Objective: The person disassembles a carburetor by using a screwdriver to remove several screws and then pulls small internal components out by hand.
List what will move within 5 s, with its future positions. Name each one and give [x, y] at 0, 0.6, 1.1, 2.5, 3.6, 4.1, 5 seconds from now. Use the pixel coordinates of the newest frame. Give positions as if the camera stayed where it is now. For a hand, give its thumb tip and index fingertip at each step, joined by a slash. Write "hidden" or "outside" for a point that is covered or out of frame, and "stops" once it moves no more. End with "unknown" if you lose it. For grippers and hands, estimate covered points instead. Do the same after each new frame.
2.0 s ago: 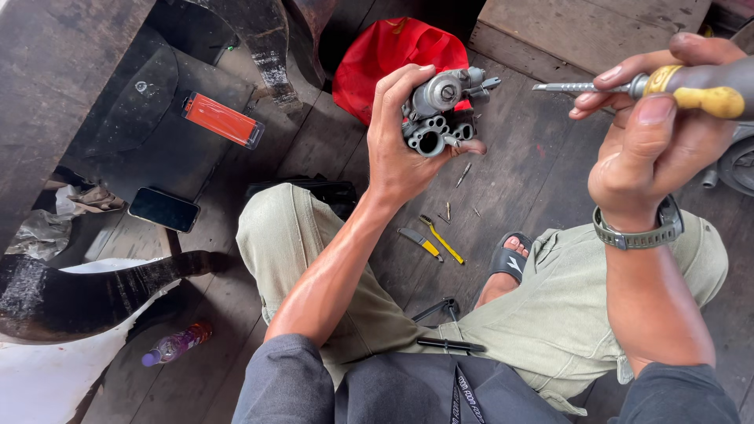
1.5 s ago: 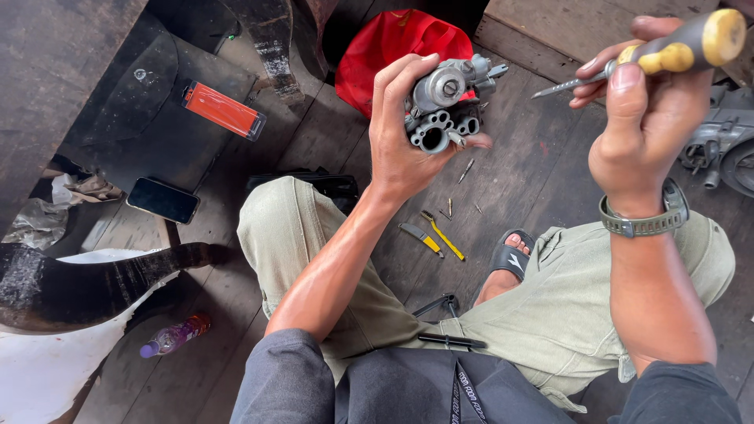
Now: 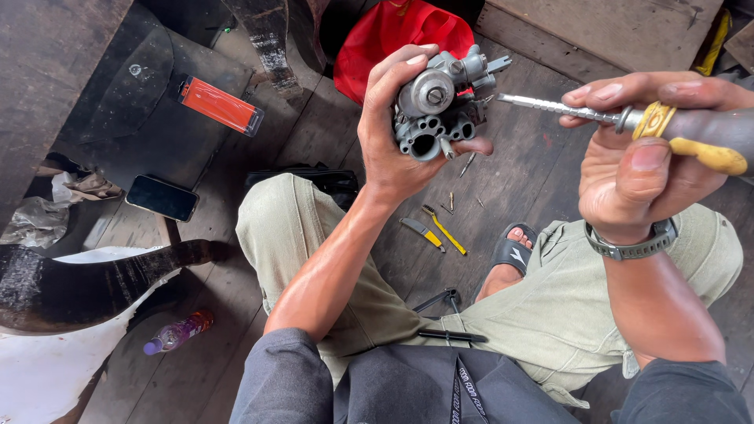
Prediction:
grey metal carburetor: [443, 105] [448, 107] [450, 103] [441, 102] [508, 170] [511, 175] [498, 156]
screwdriver with yellow and grey handle: [648, 121] [682, 77] [657, 75] [647, 96] [631, 108] [643, 116] [699, 112]
left hand: [489, 152]/[420, 63] [494, 153]/[422, 54] [495, 147]/[431, 56] [458, 122]/[432, 55] [499, 133]/[527, 165] [507, 142]/[526, 169] [475, 113]/[514, 148]
right hand: [653, 143]/[679, 99] [701, 85]/[704, 41] [666, 77]/[680, 46] [654, 105]/[696, 54] [678, 57]/outside [703, 51]/[724, 49] outside/[724, 93]

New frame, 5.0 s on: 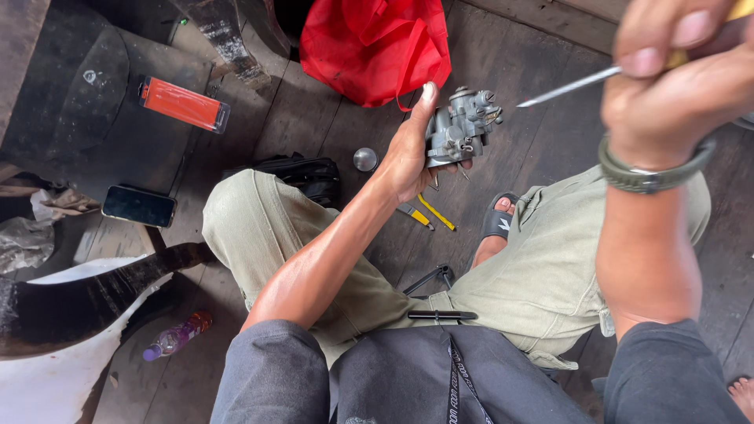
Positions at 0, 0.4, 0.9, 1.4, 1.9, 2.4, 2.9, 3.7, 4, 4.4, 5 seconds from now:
grey metal carburetor: [461, 128] [444, 118] [415, 96] [393, 83] [378, 87] [374, 90] [374, 96] [382, 105] [380, 110] [382, 116] [393, 131]
screwdriver with yellow and grey handle: [660, 59] [620, 19] [578, 27] [531, 79] [512, 92] [515, 93] [504, 103] [507, 121] [495, 124] [496, 119] [517, 118]
left hand: [429, 85]/[478, 118] [414, 82]/[459, 94] [409, 104]/[403, 58] [405, 99]/[384, 43] [400, 104]/[371, 48] [398, 104]/[369, 55] [399, 112]/[368, 62] [407, 142]/[373, 70] [402, 142]/[366, 82] [406, 144]/[371, 90] [421, 166]/[385, 113]
right hand: outside/[685, 35] outside [599, 14]/outside [514, 84]/[516, 60] [517, 91]/[496, 93] [515, 96]/[488, 96] [494, 98]/[480, 94] [484, 128]/[496, 118] [470, 121]/[500, 129] [470, 112]/[506, 122] [503, 122]/[494, 116]

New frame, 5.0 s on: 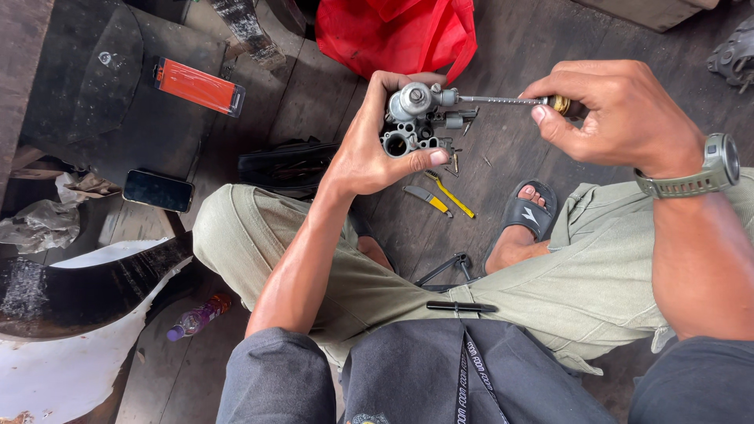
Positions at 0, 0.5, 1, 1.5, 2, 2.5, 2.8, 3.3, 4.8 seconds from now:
grey metal carburetor: [418, 120] [418, 120] [412, 114] [443, 130] [461, 136] stops
screwdriver with yellow and grey handle: [554, 104] [552, 104] [543, 90] [581, 50] [571, 51] [566, 55] [563, 51] [568, 47] [544, 57]
left hand: [448, 158]/[410, 99] [447, 157]/[414, 96] [442, 145]/[424, 80] [425, 125]/[454, 85] [439, 127]/[485, 88] [438, 127]/[482, 91] [438, 126]/[482, 89] [440, 125]/[482, 90] [441, 97]/[475, 86]
right hand: [537, 108]/[528, 101] [535, 108]/[521, 98] [519, 97]/[523, 77] [588, 31]/outside [615, 38]/outside [620, 43]/outside [643, 39]/outside [677, 26]/outside [619, 67]/outside

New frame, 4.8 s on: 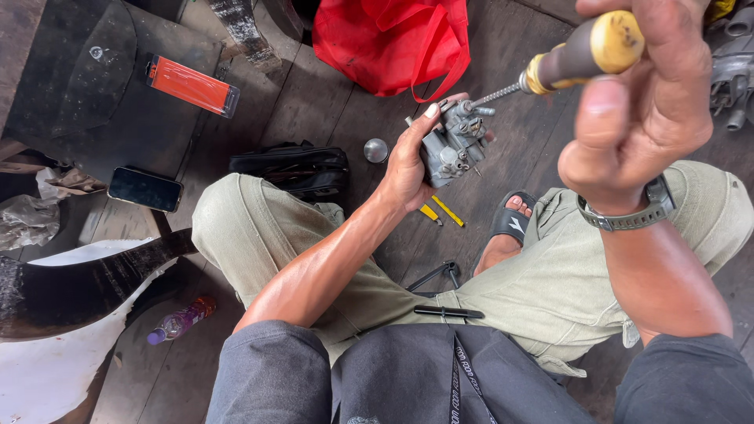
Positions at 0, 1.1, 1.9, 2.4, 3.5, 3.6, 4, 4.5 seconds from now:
screwdriver with yellow and grey handle: [538, 74] [523, 69] [541, 62] [529, 59] [528, 63] [526, 59] [523, 63] [533, 60]
right hand: [609, 86]/outside [485, 81]/[564, 33] [480, 78]/[511, 82] [496, 81]/[483, 76] [495, 79]/[497, 76] [501, 79]/[495, 73] [498, 79]/[513, 69] [506, 78]/[506, 74]

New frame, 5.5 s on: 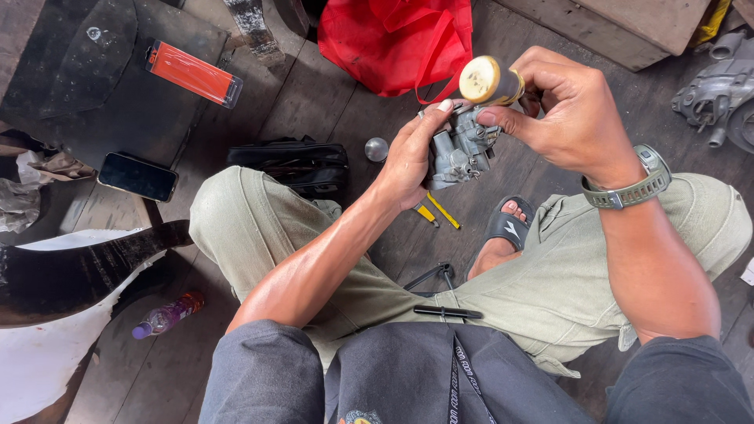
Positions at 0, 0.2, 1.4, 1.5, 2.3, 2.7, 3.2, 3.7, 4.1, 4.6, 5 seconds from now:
grey metal carburetor: [461, 146] [460, 150] [462, 139] [462, 140] [464, 164] [459, 161] [462, 167] [486, 168] [493, 171] [493, 166] [490, 164]
screwdriver with yellow and grey handle: [509, 86] [502, 98] [515, 68] [510, 66] [509, 81] [511, 80] [517, 74] [571, 99] [618, 117] [631, 89] [616, 87]
small metal carburetor screw: hidden hidden [483, 99] [483, 101] [478, 114] [476, 113] [481, 120] [506, 125] [523, 124] [524, 120] [518, 118]
left hand: [448, 104]/[473, 104] [446, 106]/[458, 119] [438, 99]/[463, 92] [442, 99]/[464, 85] [465, 119]/[476, 104] [464, 124]/[474, 101] [470, 129]/[482, 111] [494, 132]/[507, 117] [505, 136]/[517, 122] [503, 132]/[517, 117] [501, 126]/[513, 114]
right hand: [477, 117]/[505, 111] [484, 114]/[488, 108] [490, 104]/[486, 90] [492, 106]/[482, 89] [479, 116]/[479, 99] [480, 118]/[481, 101] [481, 123]/[482, 105] [523, 129]/[535, 116] [530, 129]/[557, 125] [528, 118]/[551, 111] [522, 119]/[547, 111]

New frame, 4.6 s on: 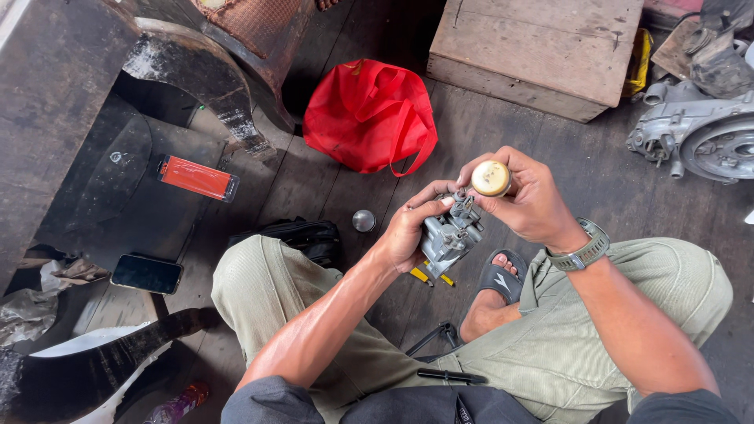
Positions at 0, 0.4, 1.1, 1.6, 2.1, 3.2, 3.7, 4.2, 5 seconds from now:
grey metal carburetor: [450, 232] [446, 231] [436, 218] [406, 201] [406, 196] [425, 217] [460, 178] [471, 189] [465, 186]
screwdriver with yellow and grey handle: [495, 181] [484, 181] [505, 133] [461, 183] [456, 211] [491, 221] stops
small metal carburetor screw: [461, 194] [456, 193] [478, 156] hidden hidden [477, 136] [536, 128] [519, 130] [487, 142]
left hand: [452, 203]/[463, 189] [448, 199]/[458, 187] [435, 188]/[445, 175] [395, 169]/[405, 158] [393, 167]/[402, 154] [422, 187]/[429, 170] [452, 156]/[455, 135] [473, 170]/[475, 154] [476, 174]/[474, 155]
right hand: [463, 192]/[481, 185] [459, 194]/[478, 185] [483, 147]/[481, 140] [455, 191]/[463, 195] [459, 221]/[463, 219] [475, 140]/[466, 126] [545, 135]/[548, 124] [524, 141]/[527, 129] [486, 154]/[495, 140]

